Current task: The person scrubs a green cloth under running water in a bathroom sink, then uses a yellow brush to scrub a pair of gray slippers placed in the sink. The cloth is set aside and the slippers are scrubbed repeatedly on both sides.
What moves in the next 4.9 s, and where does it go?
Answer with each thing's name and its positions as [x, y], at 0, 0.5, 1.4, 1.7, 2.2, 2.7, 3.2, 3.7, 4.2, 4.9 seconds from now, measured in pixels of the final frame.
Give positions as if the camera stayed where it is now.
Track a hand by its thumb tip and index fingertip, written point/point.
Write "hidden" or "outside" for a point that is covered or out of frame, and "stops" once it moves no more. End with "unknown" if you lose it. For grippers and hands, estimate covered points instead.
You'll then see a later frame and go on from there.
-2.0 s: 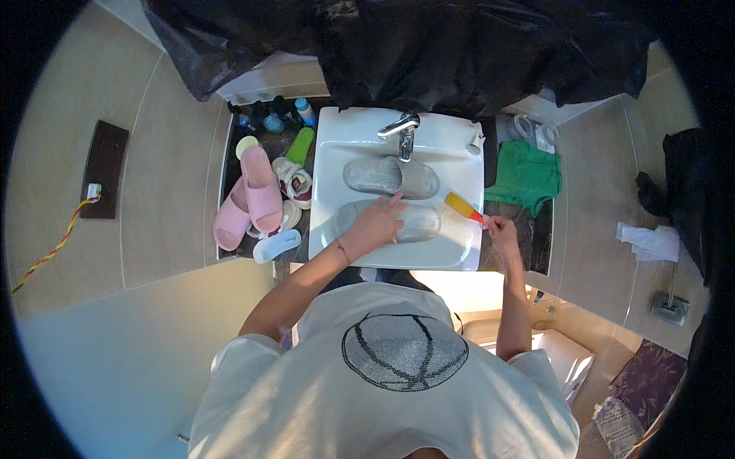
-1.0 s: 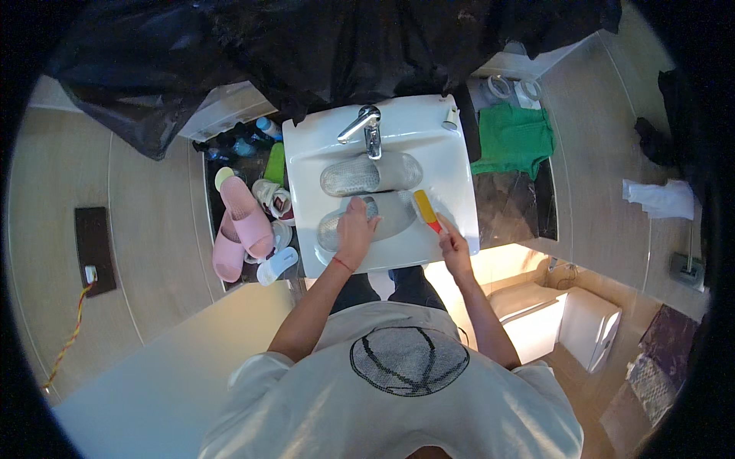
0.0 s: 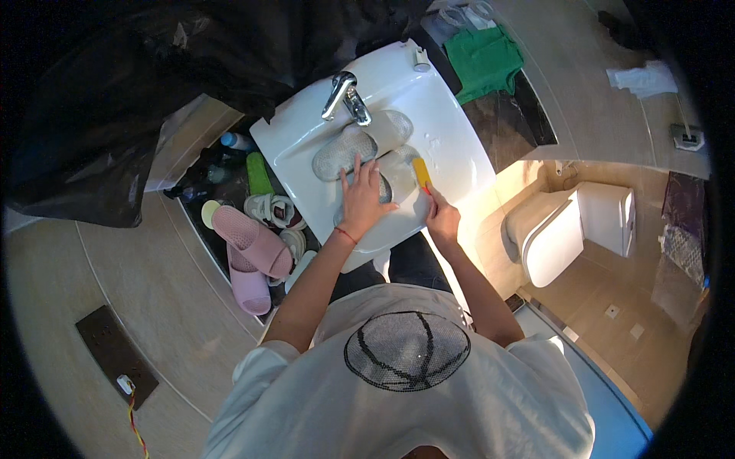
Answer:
yellow brush with red handle: [423, 177] [396, 201] [420, 163] [412, 169] [406, 169] [437, 163] [388, 203] [418, 176] [425, 157] [412, 159]
gray slipper: [380, 187] [381, 187] [377, 188] [380, 190] [390, 189] [393, 191] [392, 197] [395, 179] [397, 178] [396, 171]
left hand: [395, 207]/[377, 165] [391, 210]/[377, 166] [369, 230]/[339, 189] [364, 227]/[349, 199] [352, 222]/[354, 193] [354, 215]/[364, 193] [351, 219]/[347, 198] [372, 235]/[371, 200] [387, 215]/[375, 196] [378, 212]/[368, 200]
right hand: [431, 199]/[430, 184] [410, 225]/[406, 209] [434, 178]/[428, 167] [430, 191]/[422, 177] [431, 183]/[421, 177] [454, 179]/[447, 168] [412, 218]/[401, 210] [438, 194]/[431, 182] [442, 175]/[436, 165] [429, 178]/[423, 174]

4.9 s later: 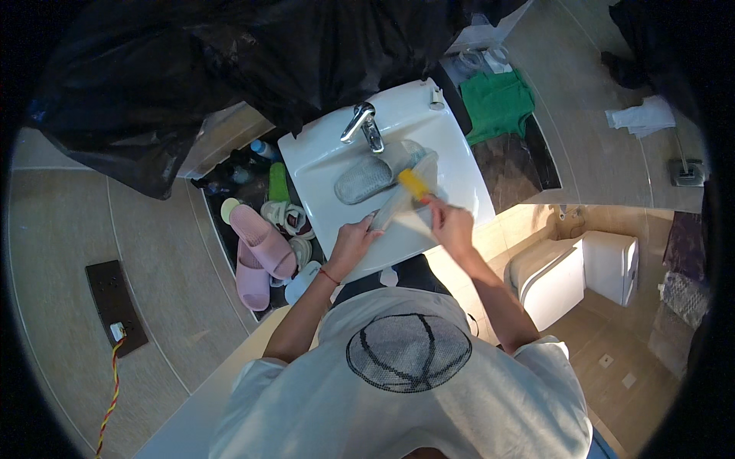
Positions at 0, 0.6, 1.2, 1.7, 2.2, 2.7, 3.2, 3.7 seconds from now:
yellow brush with red handle: [417, 187] [428, 171] [428, 167] [440, 172] [450, 159] [434, 167] [431, 168] [412, 168]
gray slipper: [402, 197] [396, 197] [402, 190] [410, 188] [416, 181] [406, 192] [404, 186] [390, 188]
left hand: [380, 232]/[373, 220] [368, 232]/[363, 215] [401, 219]/[386, 190] [417, 195]/[402, 177] [422, 195]/[408, 161] [410, 198]/[400, 168] [405, 204]/[396, 181] [389, 211]/[379, 188]
right hand: [430, 206]/[426, 202] [442, 187]/[440, 184] [440, 183]/[437, 174] [447, 190]/[444, 182] [461, 180]/[455, 171] [452, 188]/[448, 177] [443, 195]/[440, 183] [434, 189]/[429, 179]

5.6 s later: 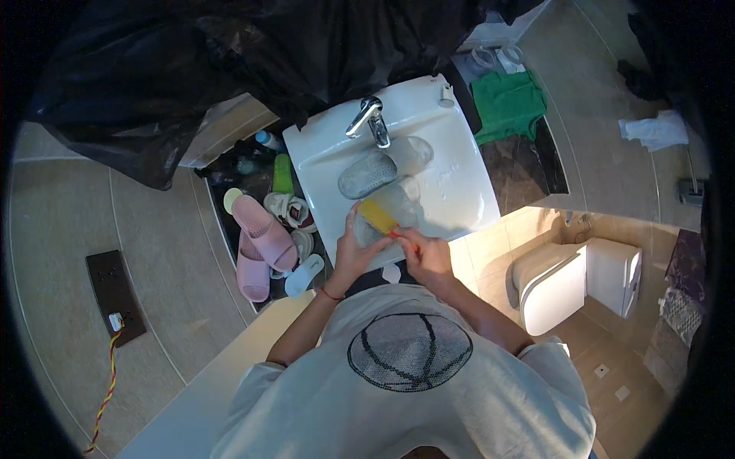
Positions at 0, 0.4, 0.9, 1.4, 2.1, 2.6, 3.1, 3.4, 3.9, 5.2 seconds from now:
yellow brush with red handle: [382, 220] [406, 205] [400, 217] [429, 198] [391, 216] [431, 180] [405, 191] [445, 183] [459, 187] [419, 195]
gray slipper: [387, 211] [388, 210] [390, 207] [391, 208] [394, 196] [381, 197] [383, 196] [385, 204] [385, 210] [401, 191]
left hand: [387, 241]/[357, 204] [392, 234]/[357, 202] [386, 217]/[358, 198] [379, 210]/[360, 200] [348, 199]/[366, 207] [334, 206]/[365, 216] [334, 202]/[351, 211] [355, 217]/[326, 205] [423, 204]/[415, 184] [407, 199]/[403, 175]
right hand: [404, 237]/[397, 232] [423, 223]/[419, 218] [421, 237]/[415, 230] [443, 219]/[440, 211] [415, 233]/[407, 226] [444, 195]/[437, 192] [421, 208]/[416, 203] [456, 197]/[454, 191] [466, 202]/[457, 207] [443, 216]/[436, 197]

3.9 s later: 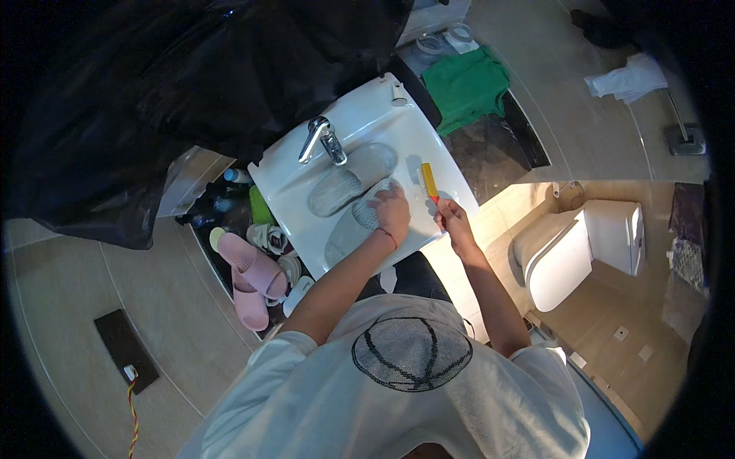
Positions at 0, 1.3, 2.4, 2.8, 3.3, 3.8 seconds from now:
yellow brush with red handle: [431, 185] [380, 208] [350, 215] [338, 227] [332, 240] [344, 225]
gray slipper: [364, 220] [366, 205] [350, 213] [331, 232] stops
left hand: [400, 207]/[389, 188] [374, 211]/[365, 189] [361, 221]/[349, 203] [334, 245]/[314, 225] [330, 263]/[311, 246] [325, 269]/[309, 251]
right hand: [440, 198]/[433, 206] [410, 223]/[398, 206] [384, 222]/[373, 209] [364, 241]/[354, 228] [355, 249]/[348, 242] [369, 230]/[364, 224]

